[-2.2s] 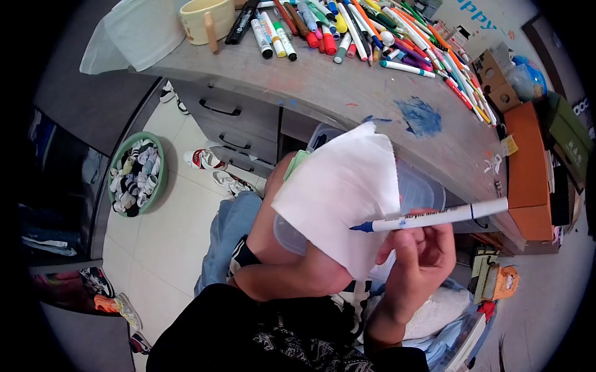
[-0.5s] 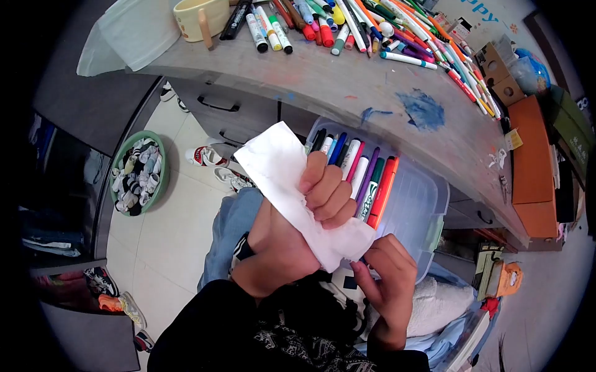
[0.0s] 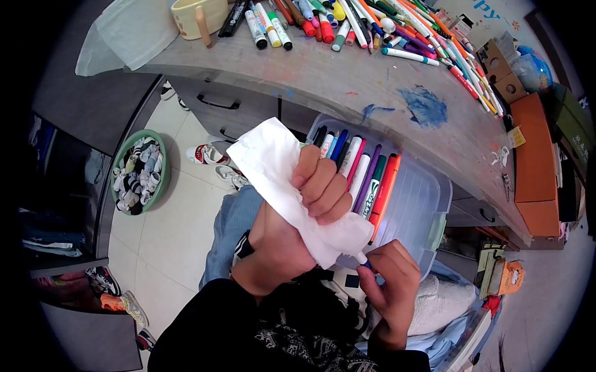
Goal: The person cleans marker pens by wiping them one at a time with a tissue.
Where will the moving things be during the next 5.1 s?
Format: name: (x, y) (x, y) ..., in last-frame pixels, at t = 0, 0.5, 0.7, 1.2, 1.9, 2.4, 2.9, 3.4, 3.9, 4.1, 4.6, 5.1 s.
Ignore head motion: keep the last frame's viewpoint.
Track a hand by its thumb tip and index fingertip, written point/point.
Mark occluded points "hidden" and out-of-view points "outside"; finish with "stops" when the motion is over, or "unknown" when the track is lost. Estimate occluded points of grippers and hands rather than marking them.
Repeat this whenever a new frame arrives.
white paper tissue: (287, 189) (283, 188) (272, 187) (256, 188) (297, 167) (310, 163) (304, 161) (304, 162) (304, 163) (303, 162) (335, 169) (331, 169)
white marker with blue tip: (361, 258) (361, 257) (355, 248) (436, 216) (403, 197) (394, 202) stops
red marker with black tip: (464, 82) (464, 82) (464, 82) (464, 82) (464, 82) (464, 82) (464, 82) (464, 82) (460, 86) (480, 102) (416, 233) (415, 253)
right hand: (357, 270)/(369, 264) (363, 275)/(375, 273) (368, 278)/(381, 274) (444, 254)/(435, 265) (398, 236)/(401, 243) (397, 242)/(403, 229) (522, 123)/(519, 127) (478, 69)/(474, 65) (449, 79)/(452, 76) (475, 69)/(477, 64) (471, 247)/(472, 228) (463, 286)/(459, 251)

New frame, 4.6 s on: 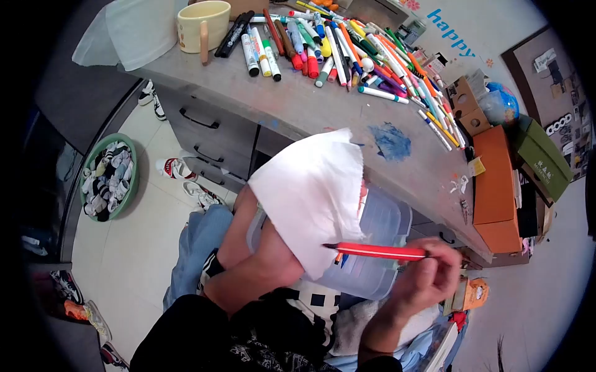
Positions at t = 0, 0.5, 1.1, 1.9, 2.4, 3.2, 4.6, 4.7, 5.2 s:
white paper tissue: (312, 195) (310, 196) (292, 210) (273, 220) (288, 220) (279, 219) (310, 217) (326, 212) (333, 205)
red marker with black tip: (380, 251) (380, 268) (332, 240) hidden hidden (332, 275) (375, 275) (383, 273) (400, 258)
left hand: (296, 174)/(339, 166) (295, 173)/(348, 169) (312, 182)/(313, 202) (283, 177)/(284, 223) (306, 180)/(303, 223) (295, 174)/(293, 216) (332, 182)/(332, 229) (340, 186)/(353, 227) (334, 187)/(377, 184)
right hand: (428, 259)/(429, 245) (424, 291)/(418, 264) (334, 251)/(351, 240) (312, 268)/(322, 254) (320, 273)/(328, 260) (327, 285)/(341, 285) (377, 285)/(397, 268) (380, 288)/(404, 269) (412, 284)/(426, 261)

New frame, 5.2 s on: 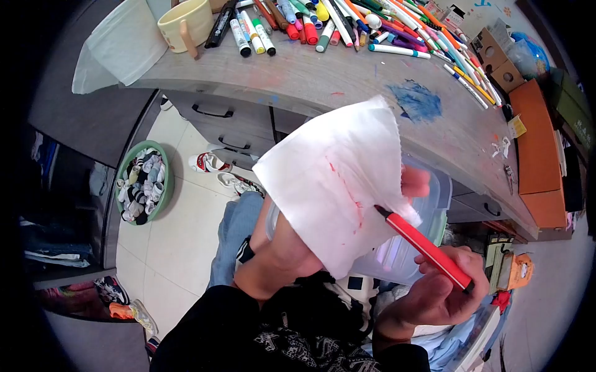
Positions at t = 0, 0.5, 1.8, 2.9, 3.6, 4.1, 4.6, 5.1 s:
white paper tissue: (337, 181) (334, 181) (300, 178) (303, 176) (302, 174) (305, 176) (311, 176) (303, 180)
red marker with black tip: (426, 248) (445, 246) (392, 199) stops
white acrylic marker with blue band: (466, 86) (466, 86) (466, 86) (466, 86) (464, 80) (398, 140) (377, 230) (414, 235)
left hand: (330, 158)/(396, 150) (317, 161)/(385, 142) (278, 154)/(326, 122) (275, 154)/(319, 122) (270, 149)/(317, 123) (289, 152)/(329, 134) (284, 153)/(342, 135) (295, 156)/(334, 141)
right hand: (442, 280)/(464, 248) (464, 275)/(478, 250) (409, 234)/(410, 214) (512, 109)/(510, 104) (488, 104)/(491, 103) (466, 181)/(483, 176) (421, 239)/(447, 218) (338, 234)/(335, 214)

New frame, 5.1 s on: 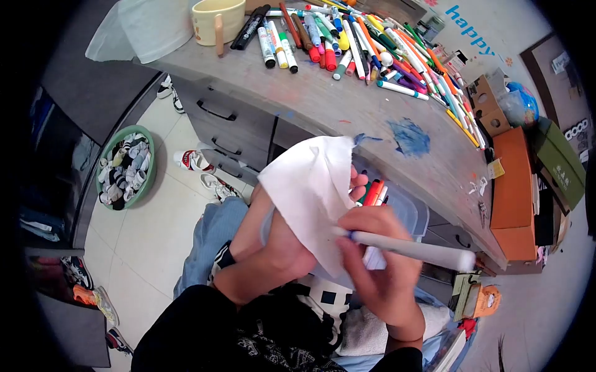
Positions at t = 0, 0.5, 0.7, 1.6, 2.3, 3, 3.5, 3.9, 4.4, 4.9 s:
white paper tissue: (312, 193) (314, 190) (311, 194) (301, 215) (300, 213) (289, 209) (286, 207) (284, 204) (284, 205) (276, 203)
white acrylic marker with blue band: (405, 247) (331, 228) (342, 213) hidden hidden (342, 246) (337, 242) (336, 243) (337, 243) (333, 239)
left hand: (311, 171)/(343, 164) (288, 172)/(325, 161) (304, 170)/(345, 162) (317, 189)/(308, 220) (313, 177)/(306, 214) (298, 166)/(293, 204) (293, 163)/(288, 197) (291, 162)/(285, 196) (290, 165)/(280, 192) (279, 164)/(271, 189)
right hand: (338, 243)/(342, 225) (351, 266)/(354, 245) (355, 248)/(363, 230) (337, 265)/(344, 250) (336, 259)/(343, 244) (335, 256)/(348, 254) (334, 258)/(346, 255) (332, 259)/(346, 257) (336, 258)/(347, 261) (344, 258)/(348, 262)

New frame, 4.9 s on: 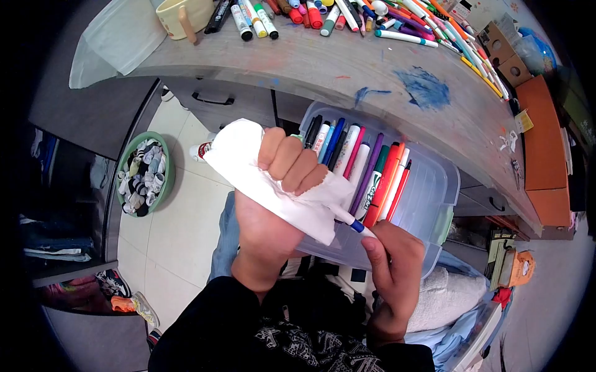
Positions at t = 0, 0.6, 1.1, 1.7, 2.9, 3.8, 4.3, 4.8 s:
white paper tissue: (265, 184) (252, 185) (239, 180) (259, 158) (346, 182) (325, 196) (307, 194) (289, 201)
white acrylic marker with blue band: (345, 217) (345, 216) (357, 206) (376, 203) (459, 228) (396, 231) (388, 226) (374, 221)
left hand: (261, 139)/(258, 169) (234, 137)/(238, 168) (213, 138)/(218, 166) (233, 127)/(265, 112) (340, 158)/(394, 140) (335, 158)/(342, 184) (313, 150)/(312, 172) (268, 145)/(272, 177)
right hand: (361, 239)/(367, 242) (370, 242)/(376, 239) (413, 235)/(390, 242) (429, 236)/(404, 236) (429, 225)/(427, 221) (393, 235)/(410, 228) (392, 240)/(413, 229) (391, 244)/(413, 219)

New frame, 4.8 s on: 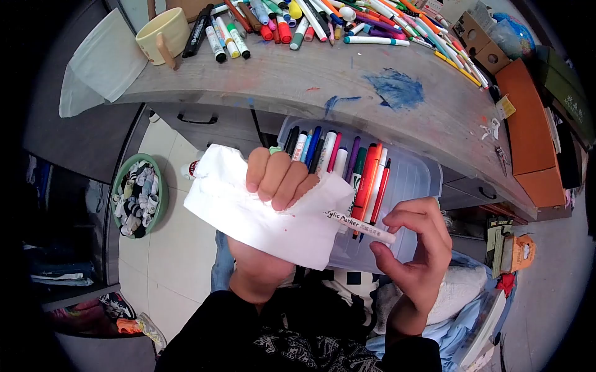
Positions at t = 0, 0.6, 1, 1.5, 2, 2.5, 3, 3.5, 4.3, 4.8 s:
white paper tissue: (265, 212) (276, 216) (277, 209) (272, 187) (284, 192) (335, 208) (399, 188) (393, 199) (392, 209) (374, 262)
white acrylic marker with blue band: (352, 223) (362, 230) (364, 227) (414, 195) (402, 192) hidden hidden hidden (413, 169) (413, 169)
left hand: (242, 163)/(249, 192) (254, 166)/(261, 197) (261, 161)/(262, 190) (243, 155)/(280, 130) (261, 156)/(303, 130) (320, 173)/(379, 154) (372, 205)/(386, 169) (350, 200)/(370, 180) (370, 232)/(360, 208) (288, 191)/(345, 178)
right hand: (372, 244)/(390, 218) (377, 245)/(393, 229) (382, 246)/(397, 233) (430, 229)/(442, 229) (410, 232)/(423, 223) (384, 231)/(403, 207) (441, 197)/(448, 195) (449, 215)/(437, 188) (429, 220)/(455, 197) (437, 240)/(469, 210)

